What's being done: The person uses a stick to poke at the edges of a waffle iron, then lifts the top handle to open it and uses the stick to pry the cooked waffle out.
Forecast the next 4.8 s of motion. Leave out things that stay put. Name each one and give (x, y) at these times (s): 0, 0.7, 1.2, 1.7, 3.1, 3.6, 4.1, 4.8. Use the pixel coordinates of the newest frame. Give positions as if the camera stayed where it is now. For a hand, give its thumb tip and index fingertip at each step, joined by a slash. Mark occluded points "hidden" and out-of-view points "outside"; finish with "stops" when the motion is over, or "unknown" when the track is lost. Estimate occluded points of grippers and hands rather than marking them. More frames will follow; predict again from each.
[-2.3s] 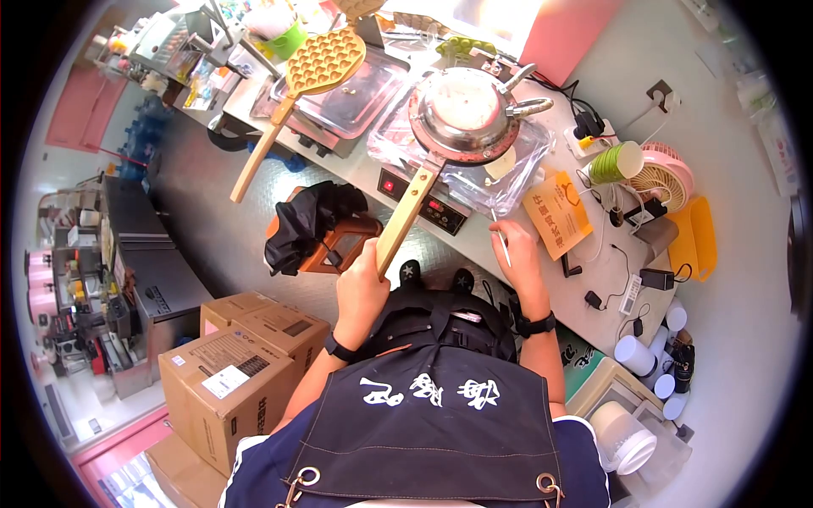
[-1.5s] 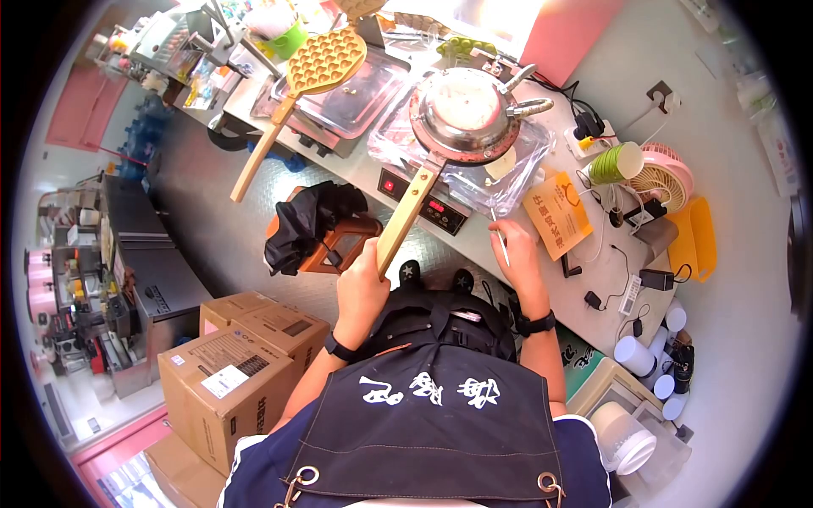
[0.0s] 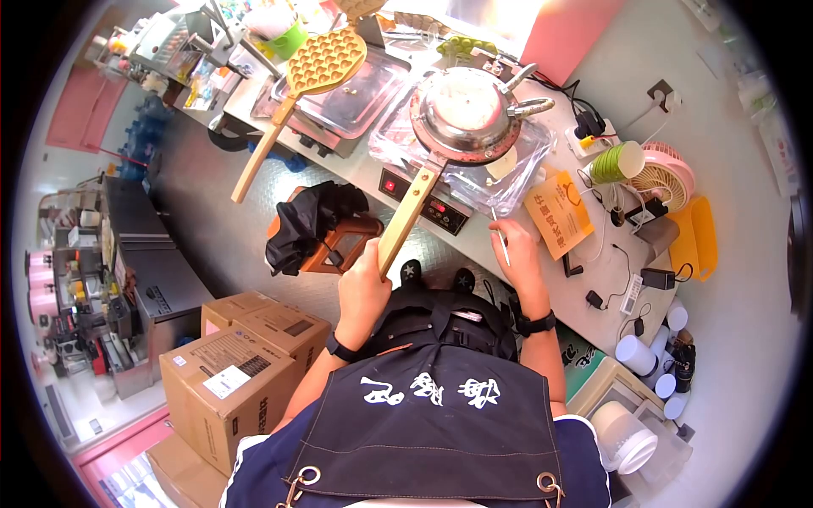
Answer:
thin wooden stick: (502, 239) (502, 239) (502, 238) (538, 236) (584, 254) (512, 261) (546, 265) (558, 266)
right hand: (495, 233)/(494, 225) (495, 233)/(494, 225) (495, 233)/(494, 226) (517, 217)/(516, 213) (580, 246)/(562, 250) (494, 249)/(487, 250) (529, 252)/(522, 253) (544, 256)/(539, 258)

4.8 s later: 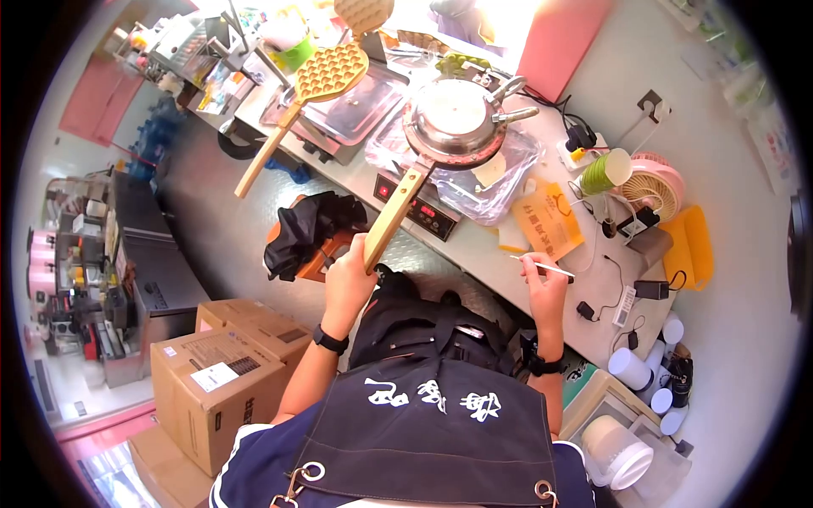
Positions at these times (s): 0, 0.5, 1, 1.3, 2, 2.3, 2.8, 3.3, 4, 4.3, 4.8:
thin wooden stick: (541, 265) (540, 267) (546, 277) (546, 278) (668, 425) (619, 491) (600, 496) (619, 287) (522, 195) (520, 201) (521, 222)
right hand: (527, 255)/(523, 258) (524, 258)/(522, 260) (531, 268)/(529, 271) (531, 269)/(528, 270) (656, 479)/(667, 471) outside outside (610, 274)/(578, 296) (495, 188)/(508, 186) (504, 185)/(508, 189) (524, 206)/(507, 210)

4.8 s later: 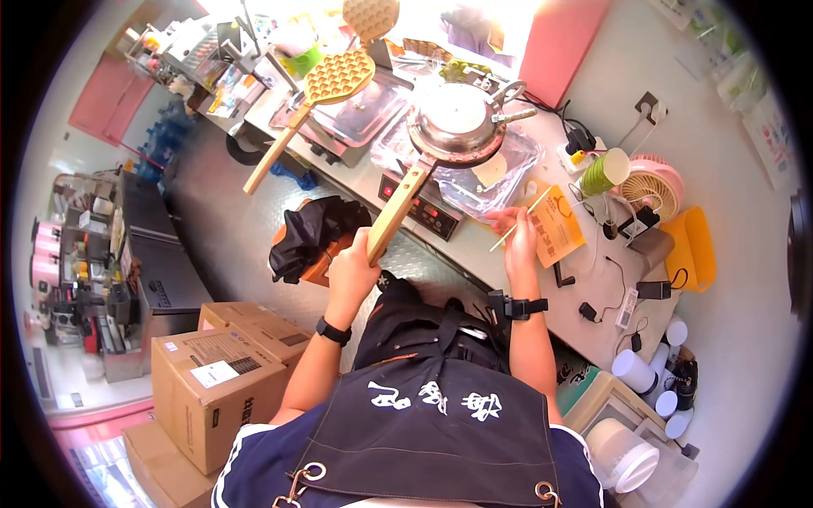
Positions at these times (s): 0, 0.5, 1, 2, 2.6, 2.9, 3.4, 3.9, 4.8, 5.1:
thin wooden stick: (521, 220) (533, 221) (515, 229) (511, 229) (511, 229) (510, 230) (485, 182) (473, 179) (500, 138) (502, 133)
right hand: (524, 203)/(508, 208) (515, 205)/(508, 210) (508, 213)/(500, 210) (503, 214)/(495, 211) (500, 214)/(493, 213) (500, 215)/(493, 213) (486, 176)/(481, 160) (472, 172)/(469, 161) (484, 134)/(483, 139) (486, 127)/(486, 134)

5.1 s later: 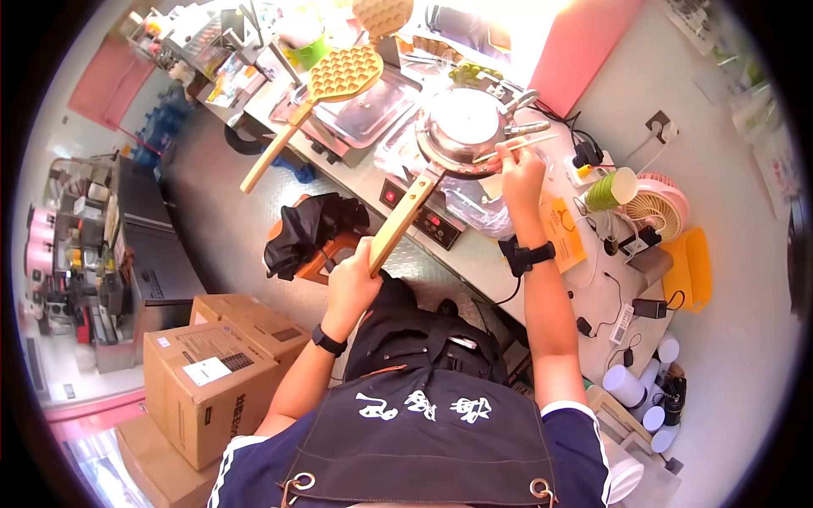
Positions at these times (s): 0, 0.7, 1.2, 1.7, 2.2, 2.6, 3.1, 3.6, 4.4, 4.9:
thin wooden stick: (514, 147) (516, 143) (519, 142) (524, 152) (524, 154) (554, 170) (553, 235) (557, 252) (562, 480) (641, 459)
right hand: (498, 140)/(498, 147) (498, 138)/(497, 142) (505, 134)/(504, 138) (508, 142)/(505, 146) (511, 143)/(508, 147) (546, 156)/(541, 158) (539, 221)/(534, 224) (557, 238)/(541, 240) outside unknown

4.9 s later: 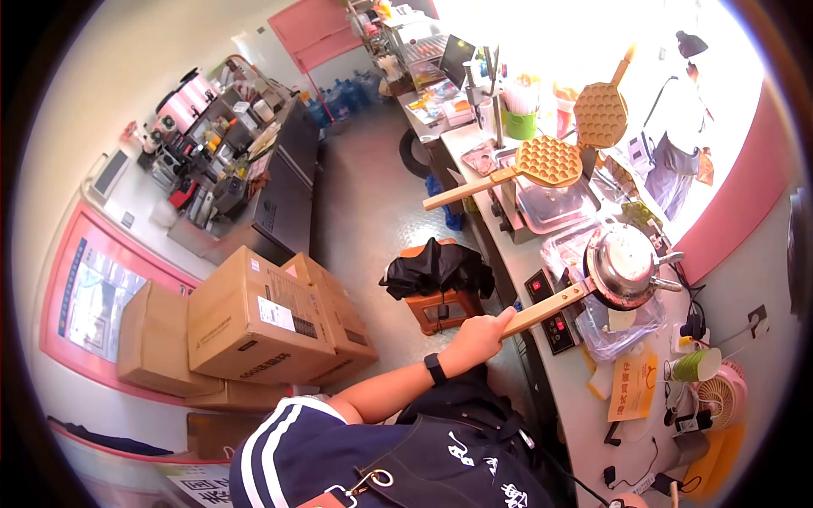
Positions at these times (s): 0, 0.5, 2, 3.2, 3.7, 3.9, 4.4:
thin wooden stick: outside hidden (578, 370) (592, 364) (601, 368) (586, 360) (578, 381)

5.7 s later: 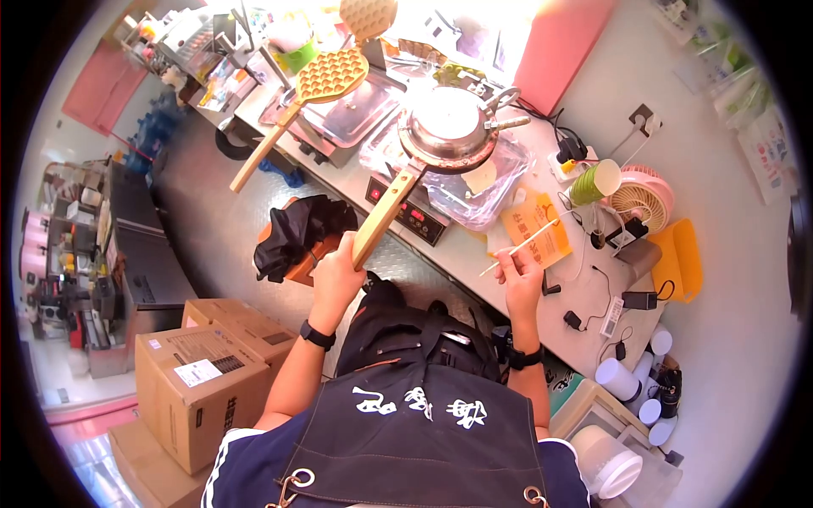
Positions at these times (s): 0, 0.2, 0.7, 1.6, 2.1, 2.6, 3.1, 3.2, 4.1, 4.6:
round steel waffle iron with wooden handles: (441, 141) (441, 141) (441, 141) (442, 139) (445, 136) (446, 133) (442, 136) (442, 137) (436, 140) (414, 129)
thin wooden stick: (521, 246) (517, 249) (513, 248) (498, 249) (495, 228) (482, 230) (467, 209) (453, 210) (472, 220) (369, 219)
left hand: (358, 261)/(356, 236) (358, 261)/(355, 236) (358, 264)/(356, 237) (359, 264)/(354, 234) (365, 269)/(364, 235) (366, 267)/(359, 238) (370, 260)/(365, 246) (373, 262)/(370, 254) (364, 267)/(378, 253) (378, 272)/(374, 247)
right hand: (500, 248)/(496, 253) (499, 249)/(495, 254) (494, 250)/(490, 255) (482, 255)/(479, 262) (480, 238)/(478, 247) (466, 208)/(453, 204) (461, 194)/(466, 195) (454, 195)/(459, 196) (462, 202)/(463, 205) (364, 206)/(361, 198)

